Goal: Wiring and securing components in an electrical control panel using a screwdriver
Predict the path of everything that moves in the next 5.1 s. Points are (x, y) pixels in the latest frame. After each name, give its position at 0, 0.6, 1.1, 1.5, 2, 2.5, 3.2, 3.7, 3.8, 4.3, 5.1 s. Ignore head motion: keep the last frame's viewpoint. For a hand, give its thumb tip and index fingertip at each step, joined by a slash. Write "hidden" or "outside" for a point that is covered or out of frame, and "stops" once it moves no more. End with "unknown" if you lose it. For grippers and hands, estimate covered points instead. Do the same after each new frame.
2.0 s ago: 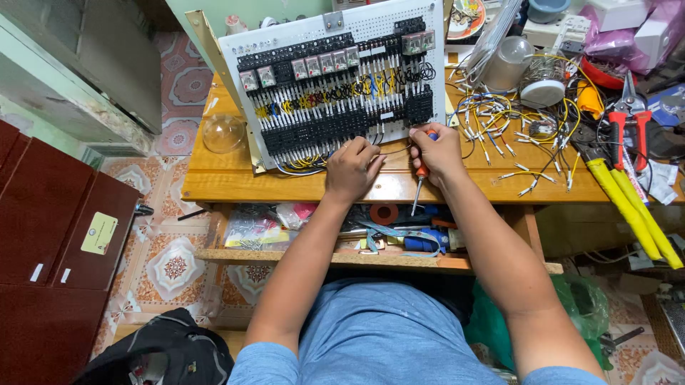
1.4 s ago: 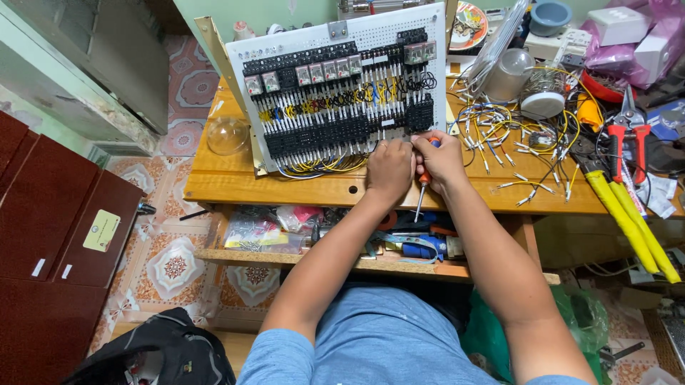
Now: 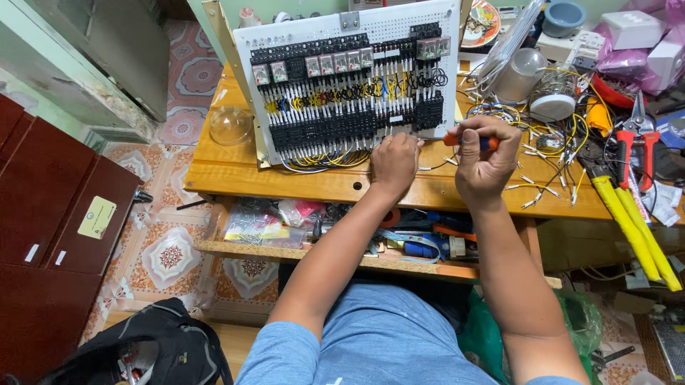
orange and blue screwdriver: (454, 139) (451, 136) (450, 136) (437, 139) (442, 145) (443, 144) (441, 145) (464, 147) (460, 160) (435, 168) (437, 167)
left hand: (423, 143)/(413, 148) (421, 144)/(416, 144) (421, 144)/(416, 144) (420, 146)/(415, 145) (421, 145)/(417, 145) (422, 146)/(417, 146) (421, 147)/(417, 147) (419, 153)/(413, 151) (411, 151)/(407, 153) (383, 157)/(382, 155) (382, 155)/(376, 157)
right hand: (470, 128)/(477, 133) (463, 130)/(470, 138) (461, 129)/(470, 139) (444, 145)/(446, 139) (440, 150)/(456, 133) (445, 150)/(453, 128) (443, 153)/(450, 138) (458, 120)/(467, 130) (445, 126)/(448, 121) (411, 146)/(418, 144) (414, 143)/(424, 140)

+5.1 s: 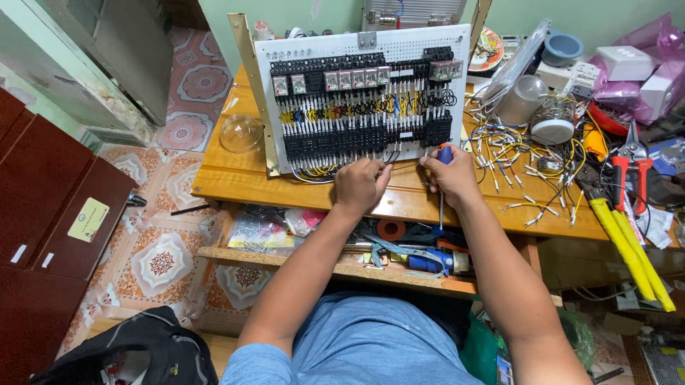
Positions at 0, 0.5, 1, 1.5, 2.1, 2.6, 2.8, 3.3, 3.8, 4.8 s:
orange and blue screwdriver: (443, 184) (442, 182) (444, 184) (454, 187) (547, 162) (503, 174) (493, 178) (494, 178) (500, 181) (447, 173)
black jumper wire with white ferrules: hidden hidden hidden hidden hidden hidden hidden hidden (476, 176) (419, 154)
left hand: (390, 170)/(383, 171) (391, 168)/(384, 170) (390, 167)/(383, 170) (391, 166)/(384, 169) (392, 167)/(389, 163) (390, 166)/(386, 166) (390, 166)/(385, 165) (390, 165)/(385, 165) (391, 166)/(386, 166) (395, 174)/(397, 156)
right hand: (422, 159)/(431, 157) (422, 160)/(432, 156) (422, 161)/(432, 158) (430, 160)/(435, 159) (524, 130)/(532, 128) (494, 183)/(491, 168) (488, 185)/(482, 164) (487, 189)/(482, 169) (491, 189)/(487, 170) (436, 142)/(447, 133)

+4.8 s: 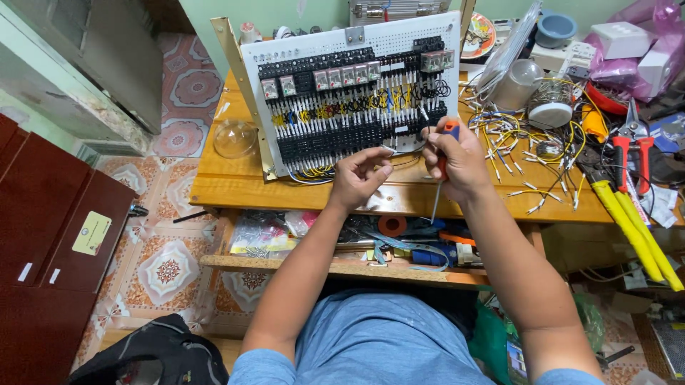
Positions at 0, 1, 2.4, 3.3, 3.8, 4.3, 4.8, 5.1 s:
orange and blue screwdriver: (442, 167) (430, 189) (434, 180) (433, 181) (424, 184) (419, 162) (394, 157) (389, 160)
black jumper wire with white ferrules: (413, 149) (399, 202) (393, 179) (392, 173) stops
left hand: (390, 171)/(390, 152) (395, 178)/(402, 172) (374, 165)/(375, 164) (373, 164)/(376, 163) (372, 163)/(375, 162) (372, 164)/(374, 163) (372, 162)/(374, 163) (376, 159)/(375, 162)
right hand: (429, 135)/(439, 126) (398, 170)/(399, 169) (408, 154)/(410, 154) (406, 155)/(409, 155) (404, 169)/(399, 159) (410, 168)/(413, 147) (394, 173)/(398, 161) (387, 176)/(389, 164)

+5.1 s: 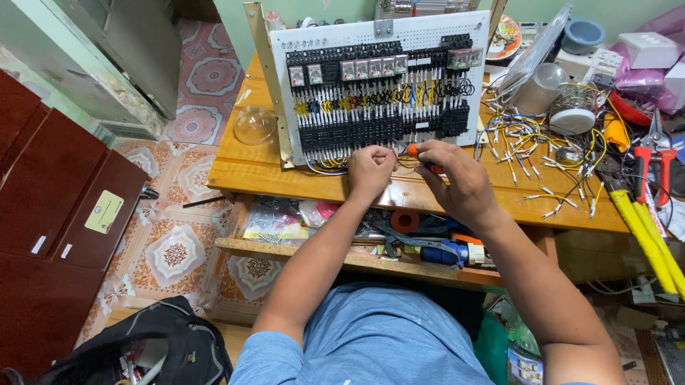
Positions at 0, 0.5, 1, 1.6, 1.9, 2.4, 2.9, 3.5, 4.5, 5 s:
orange and blue screwdriver: (415, 152) (414, 152) (411, 154) (406, 153) (408, 153) (406, 155) (405, 157) (470, 180) (441, 183) (439, 184)
left hand: (396, 153)/(395, 156) (395, 153)/(395, 156) (390, 154)/(393, 154) (391, 156)/(394, 156) (392, 156)/(395, 156) (392, 156)/(395, 157) (390, 155)/(393, 155) (393, 156)/(394, 157) (409, 167)/(410, 158) (409, 166)/(410, 161)
right hand: (412, 168)/(415, 156) (414, 166)/(414, 153) (403, 169)/(417, 150) (406, 169)/(407, 143) (407, 165)/(412, 140) (405, 163)/(408, 149) (401, 165)/(413, 156) (445, 153)/(445, 153) (427, 150)/(427, 151) (424, 147)/(424, 148)

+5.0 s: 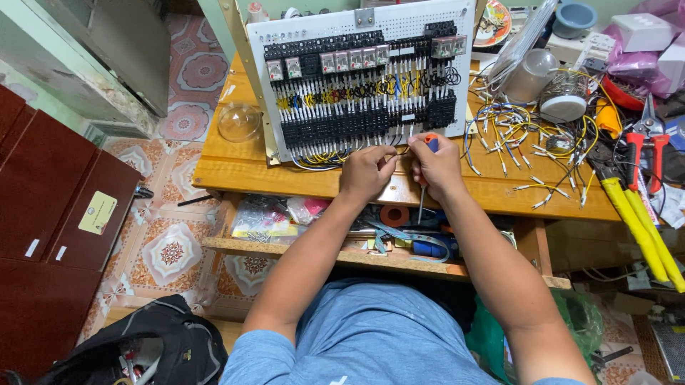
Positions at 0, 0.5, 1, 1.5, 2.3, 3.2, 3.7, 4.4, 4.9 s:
orange and blue screwdriver: (425, 176) (425, 174) (424, 173) (424, 173) (425, 175) (469, 163) (485, 152) (441, 138) (433, 139)
black jumper wire with white ferrules: (402, 153) (404, 154) (403, 153) (403, 152) (403, 148) (417, 150) stops
left hand: (395, 159)/(396, 154) (395, 160)/(394, 157) (395, 160)/(396, 157) (395, 158)/(394, 156) (399, 151)/(398, 145) (413, 151)/(408, 143) (410, 142)/(407, 133) stops
right hand: (409, 139)/(409, 140) (408, 143)/(409, 142) (408, 141)/(407, 142) (407, 143)/(407, 144) (407, 143)/(407, 143) (457, 128)/(449, 125) (475, 124)/(467, 122) (439, 144)/(449, 134) (428, 150)/(440, 138)

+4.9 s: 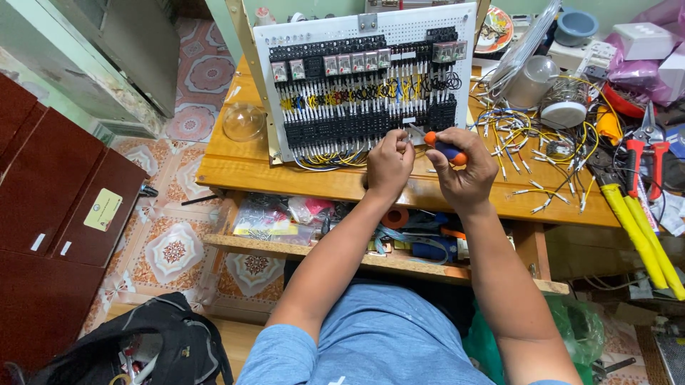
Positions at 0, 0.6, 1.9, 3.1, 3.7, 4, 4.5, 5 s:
right hand: (429, 151)/(441, 139) (421, 152)/(430, 142) (429, 141)/(423, 131) (436, 135)/(430, 129) (435, 134)/(431, 131) (435, 136)/(431, 133) (434, 135)/(429, 132) (431, 143)/(426, 133)

